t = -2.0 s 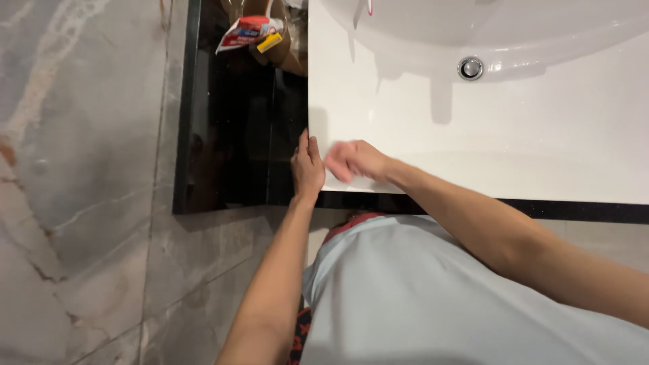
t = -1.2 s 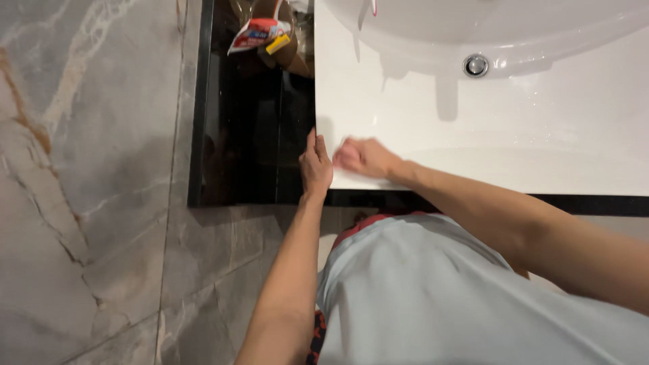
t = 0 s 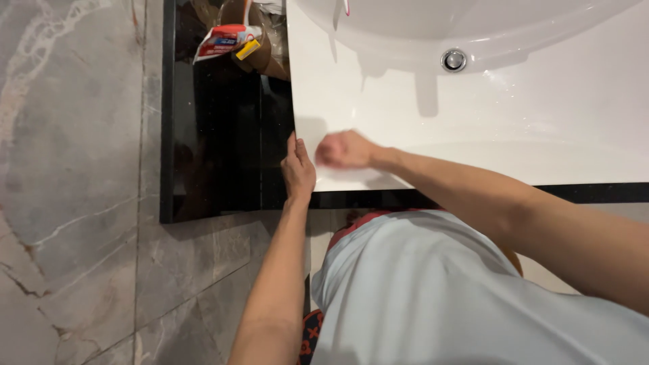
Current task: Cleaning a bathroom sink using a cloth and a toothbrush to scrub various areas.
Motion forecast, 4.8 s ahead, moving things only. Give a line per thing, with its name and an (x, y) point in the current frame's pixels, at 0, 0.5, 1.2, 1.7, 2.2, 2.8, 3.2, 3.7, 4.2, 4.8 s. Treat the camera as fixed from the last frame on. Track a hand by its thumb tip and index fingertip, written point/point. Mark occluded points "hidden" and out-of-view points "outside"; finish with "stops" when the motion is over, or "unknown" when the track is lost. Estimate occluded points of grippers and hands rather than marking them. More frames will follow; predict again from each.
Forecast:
pink and gray cloth: (329, 151) (326, 157) (335, 162) (410, 168) (574, 158) outside (645, 125) (641, 132) outside outside
left hand: (300, 140)/(296, 130) (302, 140)/(299, 131) (302, 138)/(296, 128) (390, 158)/(387, 150) (573, 160)/(567, 161) (646, 174)/(621, 129) outside/(607, 119) (648, 169)/(604, 125) stops
right hand: (325, 159)/(322, 159) (322, 164)/(319, 162) (331, 167)/(337, 166) (408, 174)/(414, 172) (570, 162)/(572, 165) outside (644, 133)/outside (639, 135)/outside outside outside

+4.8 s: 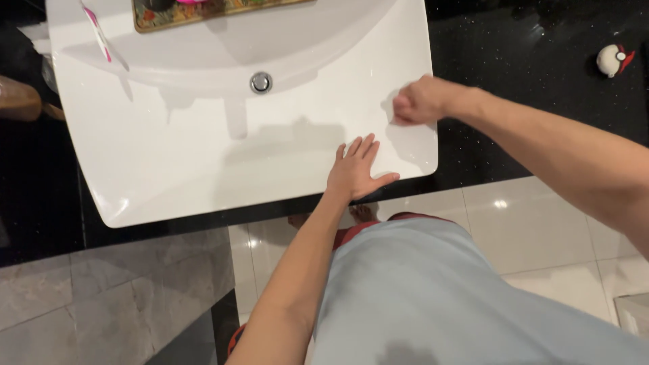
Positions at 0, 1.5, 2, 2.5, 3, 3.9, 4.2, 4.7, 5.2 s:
pink and gray cloth: (403, 107) (399, 64) (395, 80) (394, 57) (394, 80) (370, 103) (340, 111) (378, 119) (393, 120)
left hand: (396, 178)/(374, 142) (400, 169)/(372, 129) (392, 162)/(379, 128) (391, 155)/(379, 126) (390, 151)/(377, 124) (356, 114)/(349, 71) (337, 91)/(319, 78) (334, 102)/(332, 81) (370, 131)/(365, 116)
right hand: (395, 117)/(415, 113) (390, 68)/(417, 72) (396, 93)/(414, 85) (391, 71)/(408, 72) (395, 88)/(405, 85) (371, 79)/(357, 115) (353, 88)/(324, 104) (400, 65)/(372, 86) (434, 86)/(420, 102)

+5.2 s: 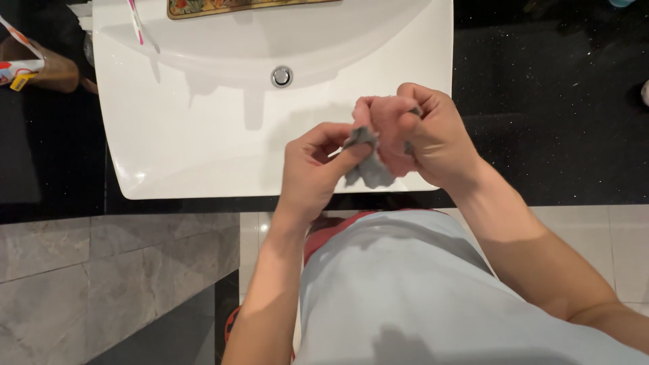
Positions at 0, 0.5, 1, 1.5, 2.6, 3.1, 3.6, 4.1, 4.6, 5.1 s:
pink and gray cloth: (383, 140) (348, 165) (332, 98) (342, 142) (352, 146) (359, 137) (402, 144) (401, 151) (393, 124) (378, 137)
left hand: (364, 147)/(362, 132) (275, 172)/(296, 153) (296, 129)/(304, 126) (310, 160)/(299, 131) (331, 147)/(331, 151) (332, 134)/(341, 123) (313, 158)/(310, 153) (314, 162)/(311, 160) stops
right hand: (413, 118)/(409, 127) (416, 138)/(419, 112) (370, 119)/(354, 107) (400, 139)/(394, 119) (363, 126)/(360, 117) (365, 118)/(347, 126) (372, 120)/(387, 121) (372, 135)/(388, 134) (390, 124)/(378, 117) (381, 128)/(373, 122)

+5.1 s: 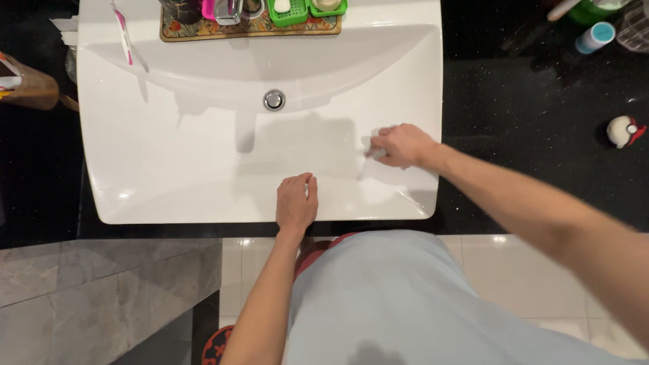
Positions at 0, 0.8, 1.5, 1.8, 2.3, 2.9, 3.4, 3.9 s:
pink and gray cloth: (379, 153) (393, 131) (386, 161) (388, 149) (373, 164) (377, 179) (381, 184) (377, 186)
left hand: (315, 178)/(312, 175) (318, 183)/(316, 181) (320, 182)/(318, 185) (320, 181)/(319, 184) (321, 182)/(320, 185) (343, 192)/(334, 178) (382, 205)/(358, 179) (379, 204)/(358, 183)
right hand: (382, 145)/(374, 138) (382, 140)/(378, 135) (381, 154)/(376, 149) (380, 152)/(378, 147) (366, 165)/(364, 161) (365, 178)/(371, 168) (374, 177)/(369, 166) (369, 181)/(367, 171)

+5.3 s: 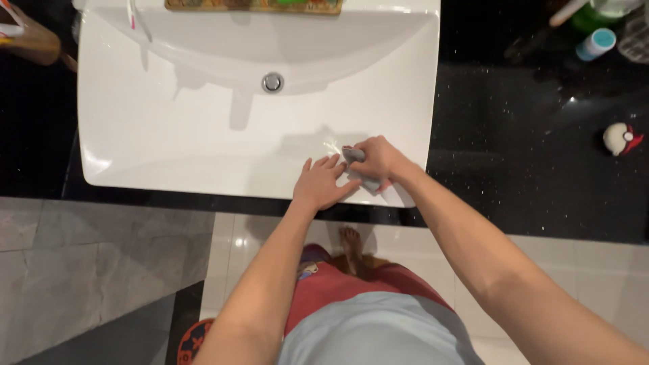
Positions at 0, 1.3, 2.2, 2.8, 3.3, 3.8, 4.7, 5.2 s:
pink and gray cloth: (361, 167) (363, 172) (359, 174) (362, 170) (351, 171) (363, 159) (371, 164) (378, 170)
left hand: (359, 185)/(344, 165) (356, 183)/(346, 168) (357, 187)/(349, 174) (360, 189)/(352, 171) (349, 187)/(337, 170) (363, 174)/(350, 162) (366, 173)/(359, 173) (365, 177)/(358, 176)
right hand: (355, 167)/(355, 158) (354, 167)/(357, 159) (352, 171)/(353, 167) (354, 174)/(356, 167) (346, 167)/(353, 159) (358, 157)/(364, 155) (365, 158)/(366, 155) (370, 165)/(363, 156)

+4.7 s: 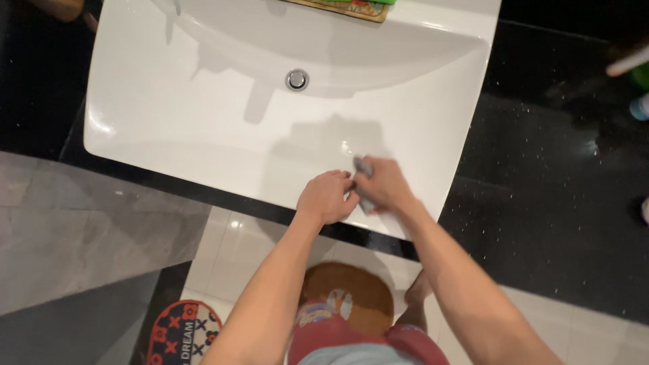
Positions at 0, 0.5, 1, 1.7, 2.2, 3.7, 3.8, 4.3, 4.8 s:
pink and gray cloth: (364, 182) (370, 190) (372, 190) (366, 180) (369, 154) (365, 165) (365, 170) (365, 181) (369, 191)
left hand: (356, 191)/(350, 188) (356, 193)/(349, 190) (358, 194)/(349, 196) (360, 188)/(350, 189) (362, 149)/(356, 142) (356, 175)/(349, 160) (356, 176)/(349, 160) (357, 190)/(351, 180) (358, 199)/(351, 195)
right hand: (359, 174)/(361, 171) (363, 183)/(359, 171) (364, 182)/(367, 175) (359, 172)/(360, 172) (366, 149)/(365, 137) (355, 159)/(362, 158) (356, 161)/(362, 162) (359, 175)/(364, 172) (360, 185)/(361, 178)

